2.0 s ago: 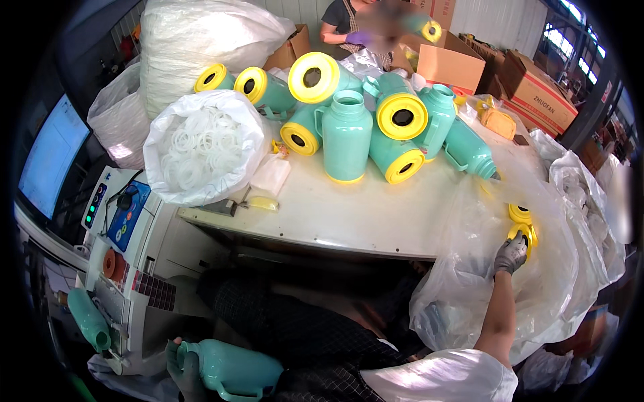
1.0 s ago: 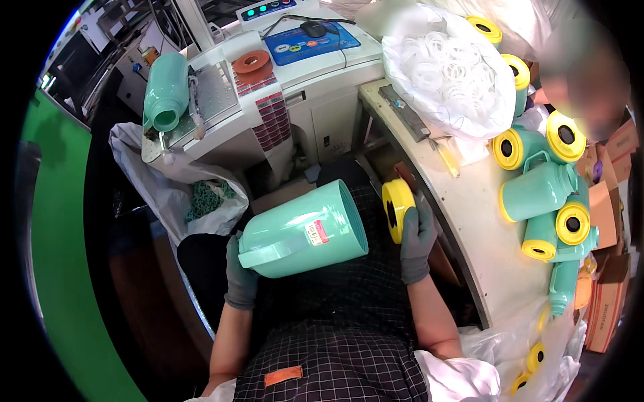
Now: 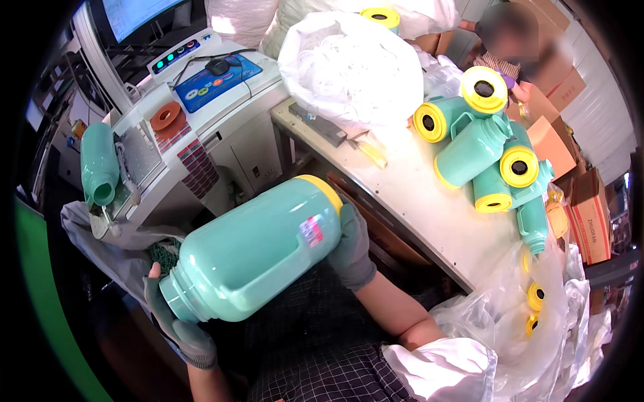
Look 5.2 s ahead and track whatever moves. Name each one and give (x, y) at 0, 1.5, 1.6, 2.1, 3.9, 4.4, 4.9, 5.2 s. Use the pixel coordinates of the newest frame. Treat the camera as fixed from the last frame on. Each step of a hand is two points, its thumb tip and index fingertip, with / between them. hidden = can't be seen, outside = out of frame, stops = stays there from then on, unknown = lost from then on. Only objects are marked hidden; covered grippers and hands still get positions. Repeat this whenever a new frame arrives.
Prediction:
green thermos shell: hidden hidden hidden hidden (125, 322) (125, 322) (139, 351) (152, 363)
left hand: (170, 316)/(151, 268) (289, 277)/(274, 266) (282, 283)/(272, 277) (268, 282)/(270, 275) (274, 263)/(266, 256) (153, 320)/(147, 325) (155, 345)/(154, 362) (147, 359)/(152, 367)
right hand: (344, 205)/(322, 192) (302, 230)/(302, 221) (285, 231)/(287, 220) (336, 219)/(347, 197) (449, 231)/(446, 225) (310, 246)/(302, 237) (288, 246)/(286, 237) (269, 256)/(263, 248)

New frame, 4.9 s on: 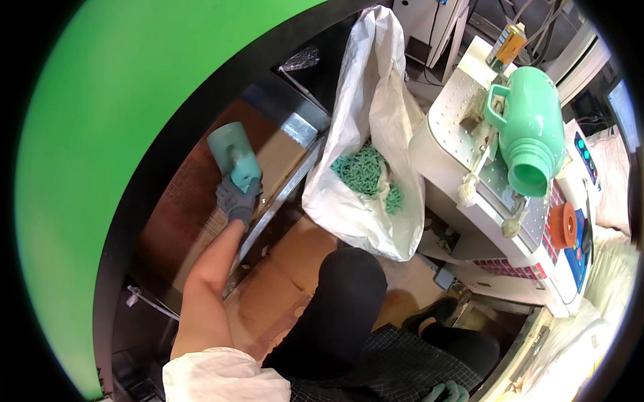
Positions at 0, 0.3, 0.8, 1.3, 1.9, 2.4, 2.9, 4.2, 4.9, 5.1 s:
green thermos shell: (234, 156) (225, 181) outside outside outside outside outside outside outside outside
white sealing ring: hidden hidden hidden hidden hidden hidden hidden (495, 384) (430, 389) (432, 386)
green plastic scrap piece: hidden hidden (389, 401) outside outside outside hidden hidden hidden hidden
left hand: (253, 179)/(226, 175) (229, 175)/(218, 175) (387, 398)/(417, 360) outside outside/(457, 398) outside outside outside/(470, 372) (405, 401)/(414, 389) outside/(420, 397)
right hand: (442, 384)/(451, 382) (440, 385)/(449, 380) (435, 387)/(373, 381) outside outside outside (470, 332)/(507, 309) (499, 393)/(510, 374) outside/(426, 400) outside/(422, 388)

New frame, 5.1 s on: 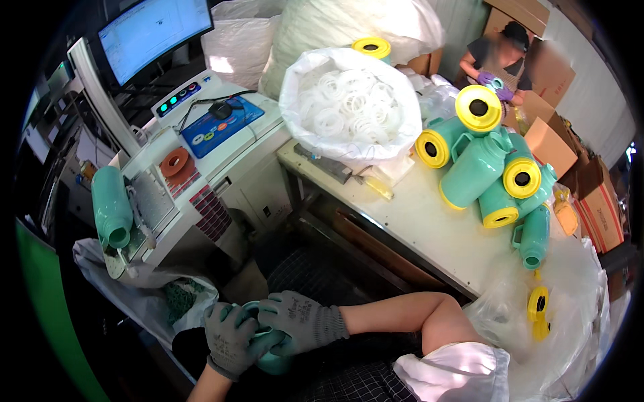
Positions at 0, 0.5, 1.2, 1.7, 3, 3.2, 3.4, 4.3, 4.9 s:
green thermos shell: (112, 205) (112, 205) (112, 205) (112, 205) (112, 205) (112, 205) (112, 205) (221, 354) (232, 357)
green thermos shell: (267, 347) (261, 349) (315, 333) (320, 235) (317, 253) (310, 257) (320, 248) (104, 210) (106, 201)
small red and white sticker: hidden hidden hidden hidden (279, 246) (274, 247) (295, 230) hidden hidden
left hand: (280, 335)/(256, 329) (255, 314)/(254, 305) (320, 329)/(299, 298) (220, 222)/(210, 220) (269, 252)/(272, 251) (265, 256)/(259, 260) (229, 270)/(214, 268) (231, 343)/(199, 318) (245, 337)/(216, 323)
right hand: (273, 352)/(260, 321) (274, 341)/(276, 325) (367, 314)/(360, 299) (373, 269)/(383, 232) (352, 305)/(370, 260) (350, 307)/(366, 264) (356, 299)/(377, 252) (134, 240)/(113, 200) (130, 238)/(108, 213)

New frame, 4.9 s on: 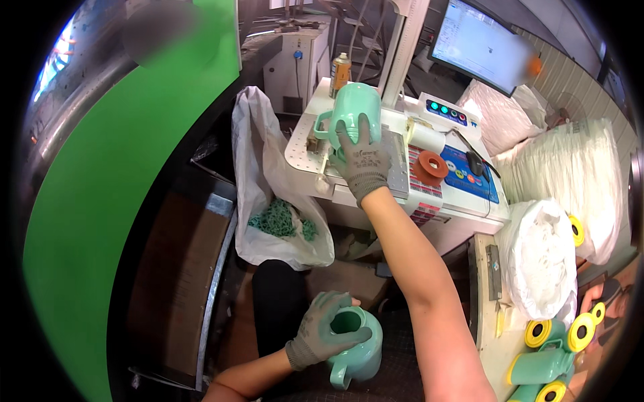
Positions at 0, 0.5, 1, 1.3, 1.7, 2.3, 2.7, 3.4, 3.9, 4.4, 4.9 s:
green thermos shell: (354, 345) (355, 342) (369, 342) (357, 331) (362, 332) (346, 308) (385, 327) (426, 344) (474, 359) (590, 299) hidden
yellow round base cap: hidden hidden hidden outside hidden (468, 366) (501, 351) (476, 347) (525, 360) hidden hidden
left hand: (368, 336)/(356, 305) (332, 299)/(337, 278) (371, 303)/(376, 280) (371, 280)/(374, 264) (378, 295)/(381, 270) (300, 268)/(312, 265) (333, 295)/(346, 299) (330, 307)/(338, 298) (408, 375)/(419, 319) (405, 359)/(415, 335) (373, 336)/(361, 320)
right hand: (335, 160)/(343, 123) (453, 337)/(483, 325) outside outside unknown

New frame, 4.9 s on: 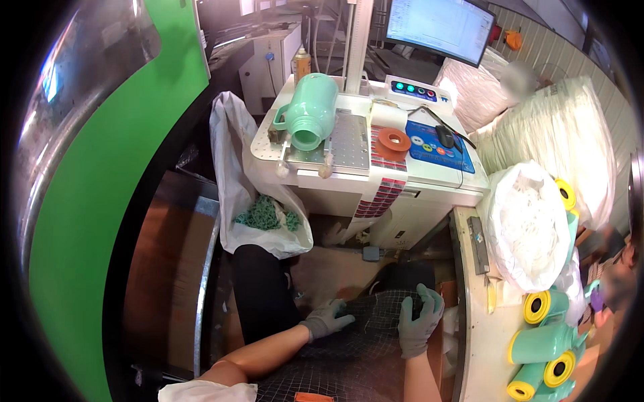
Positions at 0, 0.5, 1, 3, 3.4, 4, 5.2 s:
green thermos shell: hidden hidden hidden hidden hidden (264, 248) (337, 331)
left hand: (354, 317)/(343, 302) (360, 325)/(352, 318) (360, 328)/(352, 320) unknown
right hand: (410, 297)/(419, 288) (409, 285)/(412, 281) (419, 285)/(421, 281) (412, 284)/(417, 278) (393, 277)/(399, 269) (338, 300)/(353, 266) (382, 359)/(384, 354)

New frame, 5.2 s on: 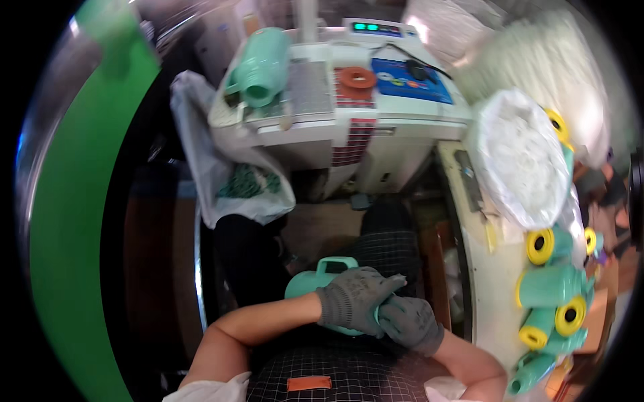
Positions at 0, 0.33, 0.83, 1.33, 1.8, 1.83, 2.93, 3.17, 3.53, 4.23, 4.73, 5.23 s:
green thermos shell: (327, 294) (312, 293) (303, 292) (324, 282) (328, 288) (327, 288) (330, 284) (333, 285) (326, 284) (340, 289) (328, 288) (326, 290)
white sealing ring: hidden hidden hidden hidden hidden hidden hidden hidden hidden (368, 230) (337, 271) (337, 273)
left hand: (377, 331)/(398, 278) (347, 306)/(339, 251) (344, 322)/(348, 283) (324, 294)/(335, 252) (339, 283)/(340, 243) (335, 282)/(338, 242) (345, 279)/(346, 244) (348, 278)/(350, 244) (341, 274)/(341, 241) (350, 280)/(347, 219) (343, 291)/(335, 271) (333, 299)/(330, 278)
right hand: (380, 318)/(381, 312) (418, 266)/(423, 261) (272, 180)/(286, 147) (502, 231)/(501, 232) (485, 153)/(490, 163) (483, 154)/(488, 161) (507, 157)/(505, 159) (487, 142)/(494, 155) (509, 151)/(510, 158) (362, 246)/(370, 235) (339, 305)/(347, 282) (330, 306)/(344, 285)

